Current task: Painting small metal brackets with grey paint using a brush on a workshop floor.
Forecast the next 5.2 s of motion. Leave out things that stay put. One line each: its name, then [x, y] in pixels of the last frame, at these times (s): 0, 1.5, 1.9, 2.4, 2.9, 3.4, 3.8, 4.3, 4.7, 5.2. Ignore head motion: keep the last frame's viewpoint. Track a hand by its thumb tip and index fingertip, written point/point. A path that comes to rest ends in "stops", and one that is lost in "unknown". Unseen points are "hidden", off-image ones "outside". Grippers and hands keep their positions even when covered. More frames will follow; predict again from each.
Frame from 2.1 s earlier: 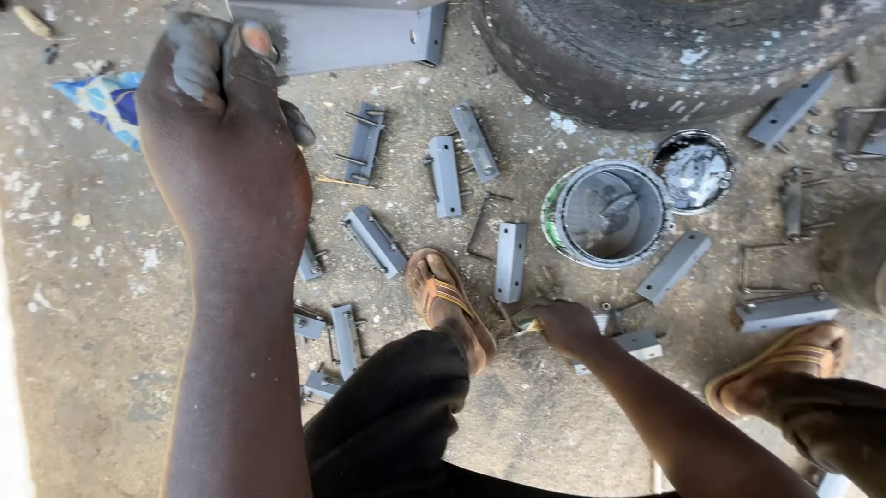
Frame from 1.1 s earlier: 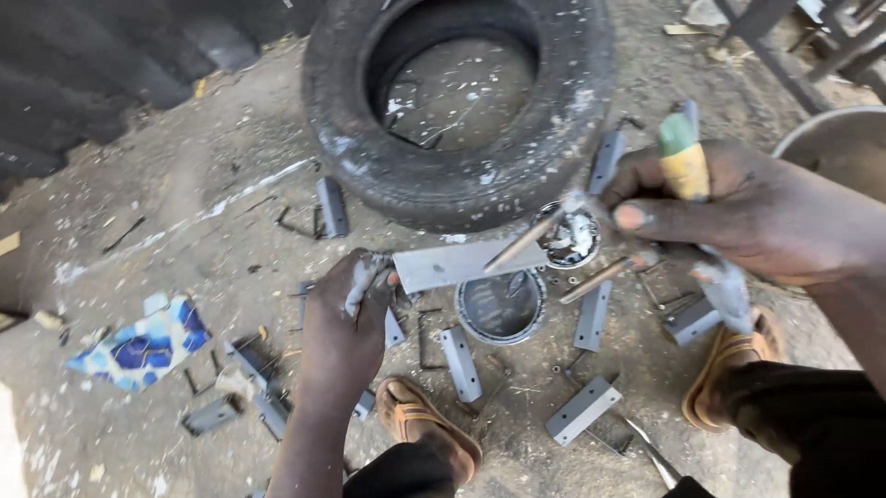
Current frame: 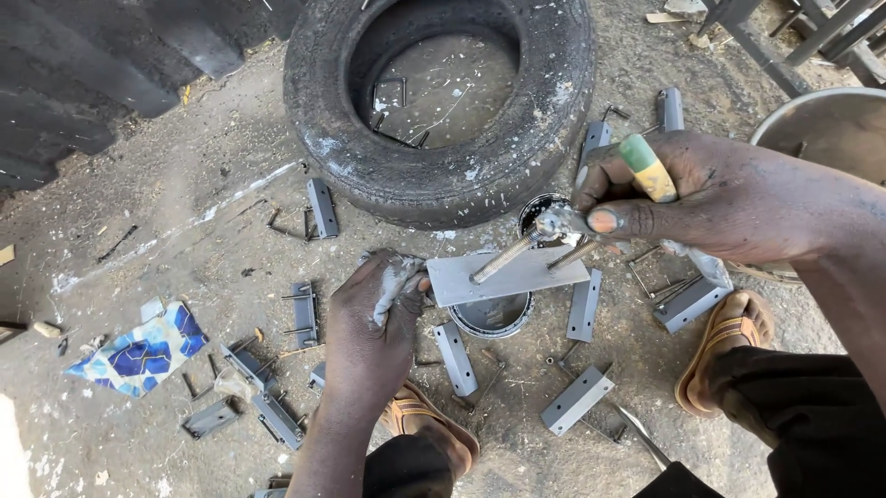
grey metal angle bracket: [507, 274] [511, 265] [504, 267] [498, 266] [500, 268] [501, 271] [507, 284] [472, 288] [500, 299] [487, 286]
paintbrush with yellow and green handle: [674, 210] [638, 211] [655, 208] [653, 209] [649, 208] [642, 215] [603, 243] [596, 232] [605, 241] [599, 243]
square metal U-bolt: [570, 230] [561, 224] [565, 214] [567, 215] [565, 208] [565, 213] [539, 258] [505, 218] [554, 252] [548, 252]
left hand: [421, 272]/[405, 313] [446, 276]/[443, 287] [435, 276]/[439, 278] [424, 269]/[425, 297] [420, 270]/[430, 288] [413, 281]/[425, 287] [442, 297]/[451, 283] [412, 258]/[422, 279] [441, 281]/[452, 288] [443, 248]/[442, 268]
right hand: [593, 220]/[589, 245] [566, 225]/[565, 224] [578, 215]/[567, 203] [580, 217]/[561, 200] [575, 206]/[555, 188] [565, 209]/[560, 219] [544, 255]/[538, 244] [539, 228]/[535, 199] [542, 247]/[533, 240] [526, 247]/[524, 227]

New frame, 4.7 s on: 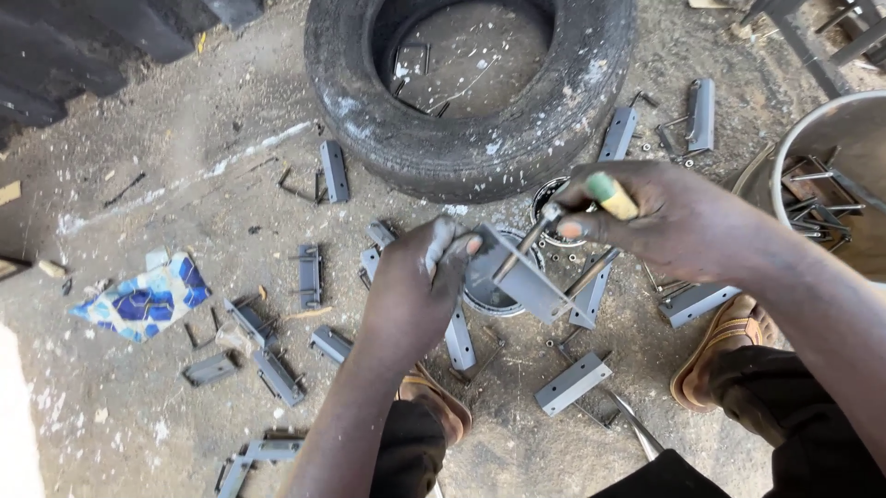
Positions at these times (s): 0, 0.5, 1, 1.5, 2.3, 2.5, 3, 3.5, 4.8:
grey metal angle bracket: [519, 275] [509, 261] [509, 244] [521, 240] [503, 235] [496, 240] [472, 232] [464, 230] [506, 234]
paintbrush with yellow and green handle: [637, 225] [631, 227] [619, 222] [612, 222] [625, 202] [616, 209] [602, 229] [579, 236] [609, 218]
square metal U-bolt: [581, 232] [576, 232] [567, 224] [565, 225] [574, 196] [566, 200] [525, 162] [507, 158] [548, 191]
left hand: [461, 252]/[471, 260] [467, 218]/[464, 238] [468, 195]/[462, 213] [475, 208]/[474, 210] [447, 205]/[457, 203] [442, 202]/[450, 204] [411, 191]/[419, 202] [397, 189]/[408, 196] [443, 197]/[452, 211]
right hand: [570, 226]/[559, 219] [555, 224]/[552, 204] [544, 215]/[555, 215] [546, 223]/[549, 213] [576, 177]/[555, 183] [567, 189]/[549, 194] [537, 215]/[545, 199] [528, 292]/[546, 178] [533, 236]/[540, 165]

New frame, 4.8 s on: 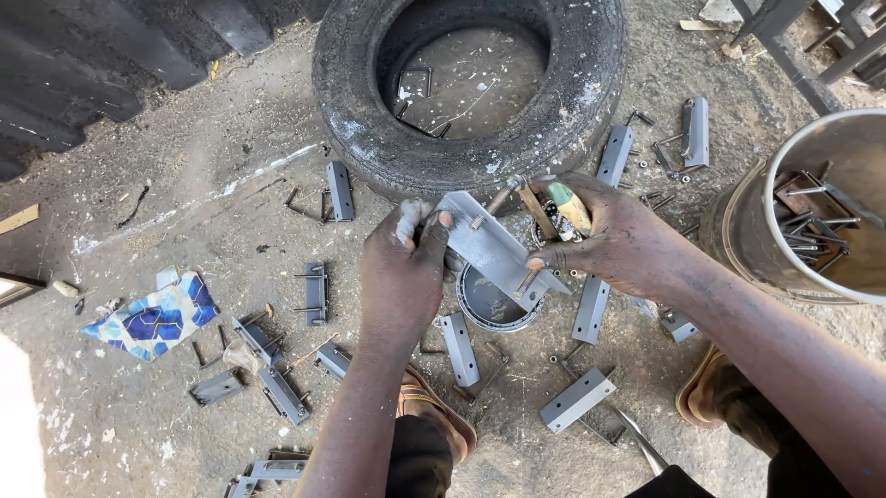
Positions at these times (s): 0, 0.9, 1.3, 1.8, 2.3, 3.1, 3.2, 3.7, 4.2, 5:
grey metal angle bracket: [496, 252] [503, 249] [483, 228] [482, 223] [482, 239] [476, 247] [482, 267] [525, 268] [519, 260] [518, 243]
paintbrush with yellow and green handle: [592, 235] [583, 244] [619, 214] [578, 229] [598, 241] [572, 264] [586, 262] [604, 255] [590, 258] [598, 248]
square metal U-bolt: [534, 210] [532, 241] [503, 199] [501, 197] [492, 204] [494, 215] [508, 252] [551, 274] [533, 267] [544, 245]
left hand: [435, 217]/[444, 230] [460, 216]/[467, 228] [432, 205]/[439, 223] [426, 202]/[432, 228] [412, 209]/[422, 222] [419, 207]/[434, 222] [443, 223]/[450, 236] [490, 236]/[488, 245] [479, 225]/[477, 224] [480, 237]/[460, 223]
right hand: [521, 253]/[527, 186] [525, 245]/[527, 202] [559, 233]/[546, 183] [534, 247]/[540, 190] [527, 274]/[522, 227] [524, 297]/[530, 233] [533, 299]/[525, 241] [564, 273]/[539, 261] [527, 261]/[538, 266] [548, 223]/[545, 229]

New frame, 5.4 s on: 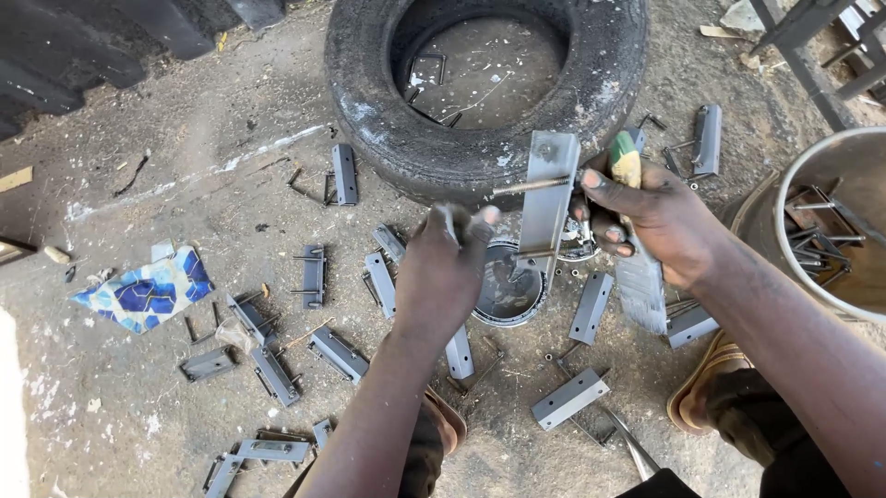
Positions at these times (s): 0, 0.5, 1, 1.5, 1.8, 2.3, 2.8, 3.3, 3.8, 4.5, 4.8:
grey metal angle bracket: [547, 198] [529, 206] [516, 211] [504, 202] [424, 199] [373, 193] [368, 193] [398, 183] [426, 221] [443, 257] [448, 254]
paintbrush with yellow and green handle: [633, 221] [613, 239] [589, 258] [581, 257] [586, 221] [536, 256] [506, 271] [540, 242] [580, 204] [529, 248] [527, 250]
square metal U-bolt: [580, 214] [560, 223] [541, 241] [524, 225] [413, 195] [366, 187] [363, 188] [401, 183] hidden hidden hidden
left hand: [498, 224]/[473, 233] [483, 204]/[500, 251] [467, 196]/[497, 252] [458, 187]/[465, 246] [454, 209]/[374, 192] [421, 211]/[335, 175] [419, 210]/[326, 166] [445, 219]/[363, 156] [463, 218]/[406, 232] [467, 231]/[387, 223] [477, 230]/[395, 225]
right hand: [591, 179]/[583, 192] [576, 194]/[564, 204] [551, 220]/[548, 226] [526, 231]/[530, 211] [567, 184]/[553, 210] [529, 263]/[558, 278] [494, 279]/[519, 299] [539, 231]/[536, 235] [586, 199]/[571, 204] [526, 260]/[510, 242] [535, 267]/[522, 240]

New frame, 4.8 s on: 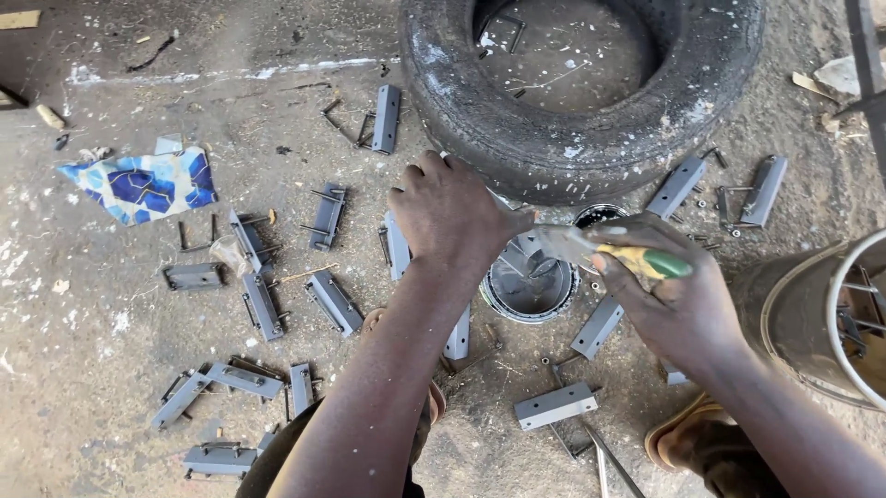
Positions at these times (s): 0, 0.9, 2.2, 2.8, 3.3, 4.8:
grey metal angle bracket: [505, 232] [496, 189] [498, 150] [492, 150] [511, 156] [498, 148]
paintbrush with yellow and green handle: [602, 252] [630, 235] [652, 215] [663, 221] [684, 213] [667, 199]
square metal U-bolt: hidden hidden [497, 147] [490, 144] [506, 167] [518, 167]
left hand: [547, 216]/[455, 185] [545, 208]/[459, 166] [549, 181]/[425, 106] [541, 175]/[429, 130] [487, 117]/[459, 160] [416, 119]/[477, 188]
right hand: [607, 272]/[598, 239] [629, 234]/[612, 224] [662, 210]/[642, 198] [668, 228]/[650, 203] [673, 237]/[686, 191] [675, 205]/[651, 186]

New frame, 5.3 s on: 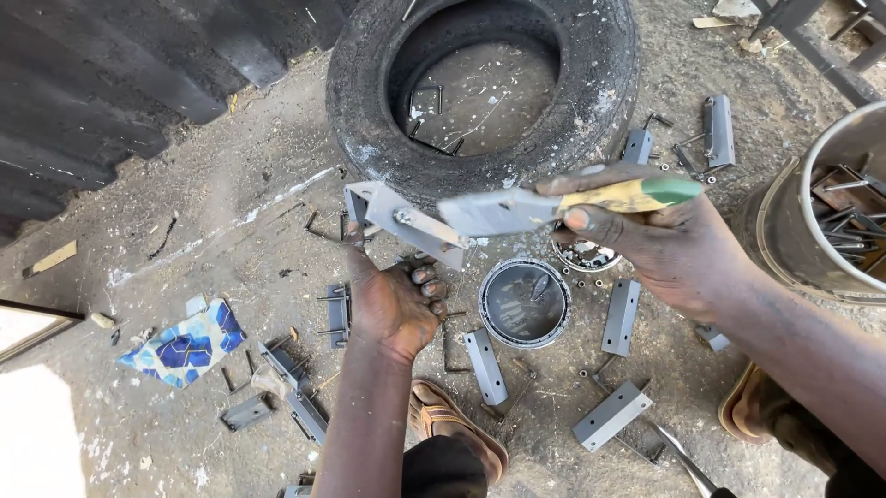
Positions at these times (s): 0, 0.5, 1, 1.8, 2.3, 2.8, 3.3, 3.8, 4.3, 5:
grey metal angle bracket: [408, 225] [412, 255] [427, 273] [456, 236] [430, 280] [370, 255] [391, 267] [462, 270] [459, 287] [452, 290]
paintbrush with yellow and green handle: [561, 206] [592, 155] [589, 186] [604, 216] [542, 376] [537, 389] [635, 277] [602, 260] [581, 263] [573, 269]
square metal U-bolt: [432, 228] [437, 284] [457, 313] [427, 288] [406, 271] [354, 253] [377, 268] [442, 271] [439, 286] [432, 288]
rusty square metal U-bolt: [519, 393] [519, 393] [519, 393] [519, 393] [519, 393] [530, 342] [549, 251] [539, 230] [514, 235] [508, 243]
left hand: [342, 229]/[414, 262] [340, 258]/[412, 225] [362, 251]/[434, 238] [428, 236]/[453, 246] [371, 254]/[397, 239] [345, 269]/[336, 241] [383, 305]/[336, 228] [439, 324]/[400, 218] [449, 337]/[405, 231] [434, 339]/[404, 231]
right hand: [576, 229]/[558, 197] [616, 152]/[591, 139] [599, 180]/[579, 177] [620, 210]/[606, 192] [522, 391]/[531, 385] [500, 393]/[503, 368] [578, 260]/[556, 261] [541, 236]/[516, 250] [512, 236]/[496, 250] [508, 242]/[490, 253]

